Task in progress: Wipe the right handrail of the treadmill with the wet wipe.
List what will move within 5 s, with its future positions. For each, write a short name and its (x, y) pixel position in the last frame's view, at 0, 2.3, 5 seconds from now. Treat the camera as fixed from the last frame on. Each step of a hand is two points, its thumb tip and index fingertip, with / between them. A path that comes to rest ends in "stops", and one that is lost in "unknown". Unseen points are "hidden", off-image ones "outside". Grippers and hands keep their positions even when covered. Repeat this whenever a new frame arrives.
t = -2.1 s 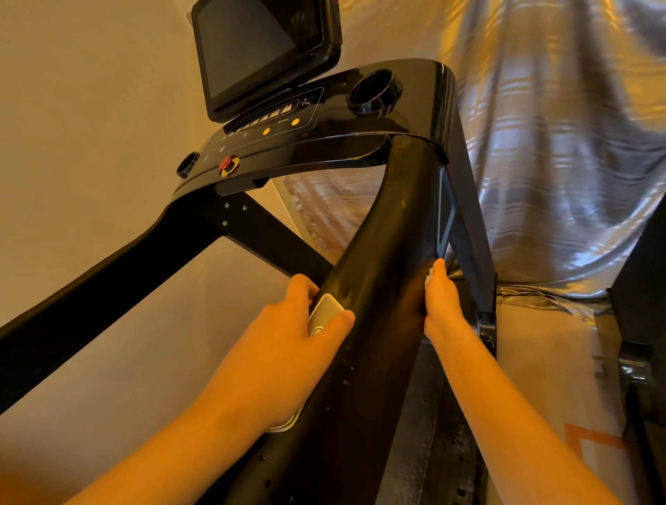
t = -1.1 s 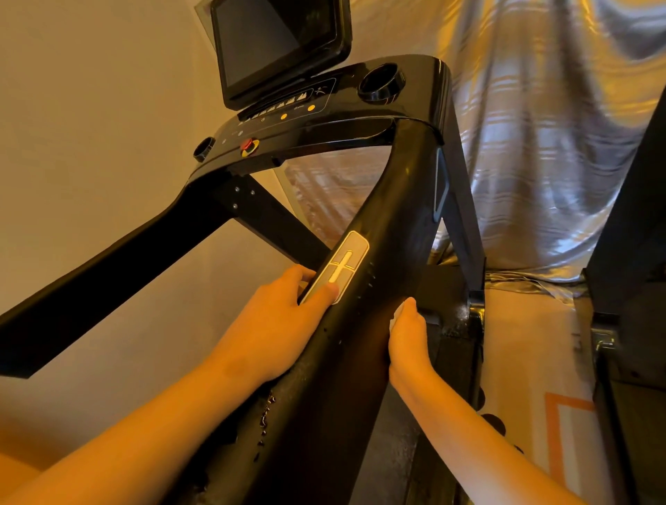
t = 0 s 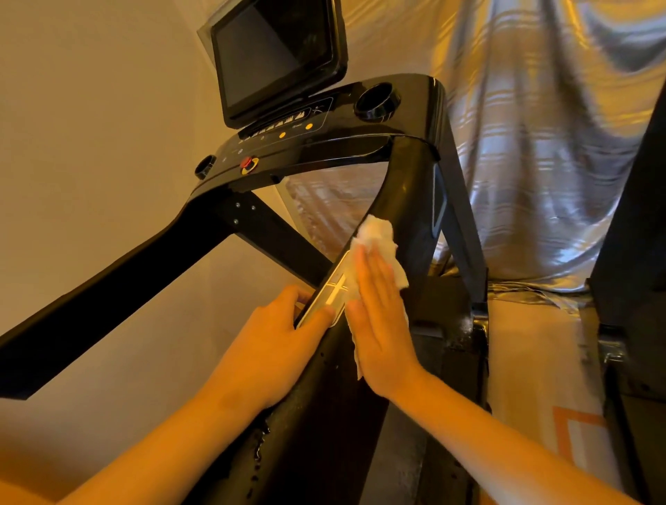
white wet wipe: (377, 255) (345, 265) (346, 391)
left hand: (332, 293)/(325, 291) (333, 296)/(325, 305) outside/(184, 468)
right hand: (353, 292)/(365, 243) (327, 298)/(308, 284) (331, 396)/(370, 356)

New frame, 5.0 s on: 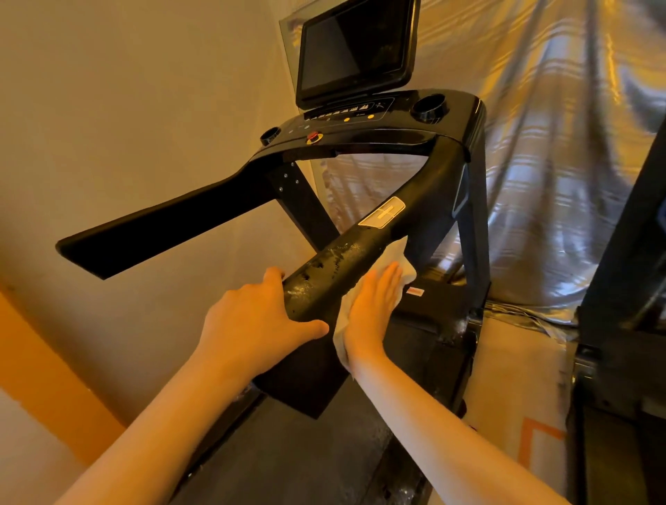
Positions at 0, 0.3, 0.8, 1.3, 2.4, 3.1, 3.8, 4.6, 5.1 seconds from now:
white wet wipe: (375, 281) (383, 255) (358, 256) (310, 300) (345, 286) (352, 263) (338, 293) (307, 343) (289, 322)
left hand: (329, 318)/(288, 271) (328, 318)/(285, 264) (316, 323)/(268, 298) (312, 327)/(263, 302) (310, 328)/(264, 302) (310, 330)/(265, 303) (309, 329)/(265, 303) (291, 354)/(255, 309) (289, 356)/(249, 304)
right hand: (365, 280)/(395, 264) (378, 254)/(404, 238) (352, 237)/(345, 226) (306, 283)/(282, 262) (328, 244)/(317, 248) (306, 233)/(330, 254) (318, 251)/(317, 251) (266, 282)/(270, 300) (241, 276)/(278, 303)

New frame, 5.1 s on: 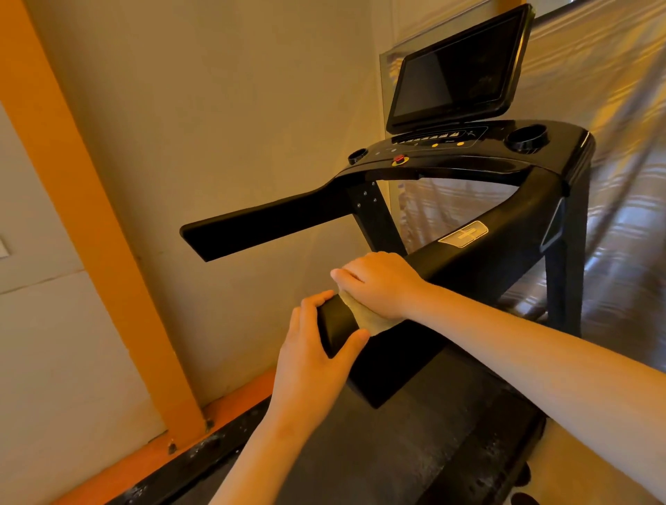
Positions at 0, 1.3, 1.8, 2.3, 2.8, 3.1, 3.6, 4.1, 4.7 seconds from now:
white wet wipe: (364, 315) (364, 287) (410, 275) (460, 307) (440, 305) (459, 306) (402, 359) (391, 373) (414, 349)
right hand: (331, 268)/(357, 297) (361, 294)/(343, 279) (397, 306)/(397, 270) (432, 306)/(454, 293) (413, 312)/(443, 290) (453, 295)/(472, 279) (429, 350)/(423, 346) (418, 356)/(409, 353) (360, 362)/(410, 349)

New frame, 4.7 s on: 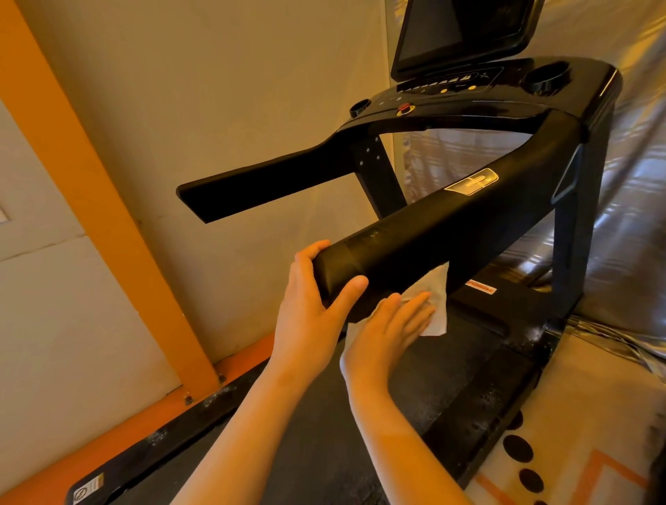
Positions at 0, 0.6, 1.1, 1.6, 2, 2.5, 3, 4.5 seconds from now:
white wet wipe: (416, 300) (320, 259) (329, 292) (403, 252) (407, 257) (386, 268) (391, 256) (305, 257)
left hand: (363, 283)/(331, 240) (317, 273)/(318, 253) (311, 275)/(316, 266) (358, 267)/(332, 256) (359, 270)/(332, 255) (358, 270)/(332, 259) (356, 270)/(331, 257) (300, 273)/(322, 271)
right hand: (362, 313)/(412, 300) (319, 253)/(312, 241) (297, 218)/(308, 254) (364, 206)/(379, 234) (383, 208)/(385, 232) (352, 224)/(350, 243) (363, 213)/(356, 231) (308, 249)/(314, 252)

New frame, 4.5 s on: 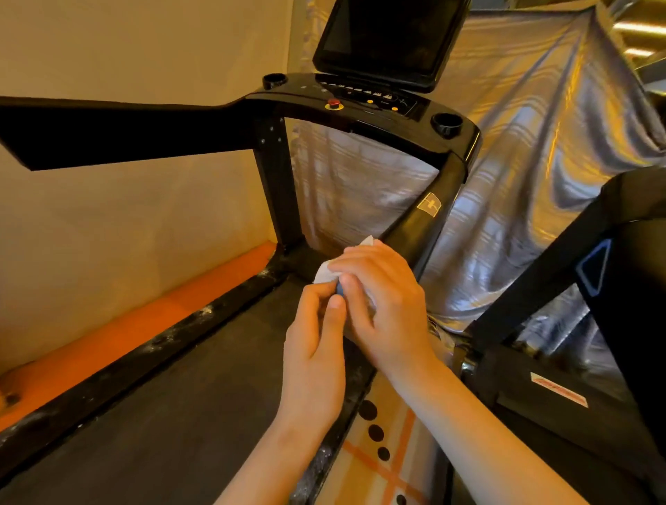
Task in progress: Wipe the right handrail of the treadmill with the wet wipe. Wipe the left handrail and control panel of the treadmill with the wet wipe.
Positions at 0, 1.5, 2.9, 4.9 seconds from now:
white wet wipe: (333, 269) (359, 330) (380, 306) (263, 481)
left hand: (335, 290)/(355, 287) (344, 271)/(369, 254) (337, 269)/(342, 238) (252, 408)/(272, 425)
right hand: (351, 264)/(334, 261) (368, 301)/(399, 272) (387, 270)/(357, 252) (306, 441)/(307, 416)

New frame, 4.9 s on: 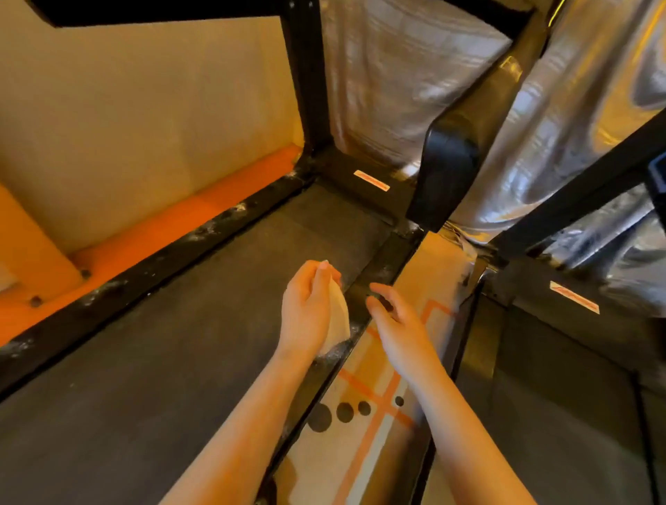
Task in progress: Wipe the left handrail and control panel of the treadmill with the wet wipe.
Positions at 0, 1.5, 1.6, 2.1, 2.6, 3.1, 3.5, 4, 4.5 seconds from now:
white wet wipe: (335, 315) hidden hidden outside outside outside outside outside outside
right hand: (368, 291)/(366, 274) outside outside outside outside outside outside outside outside

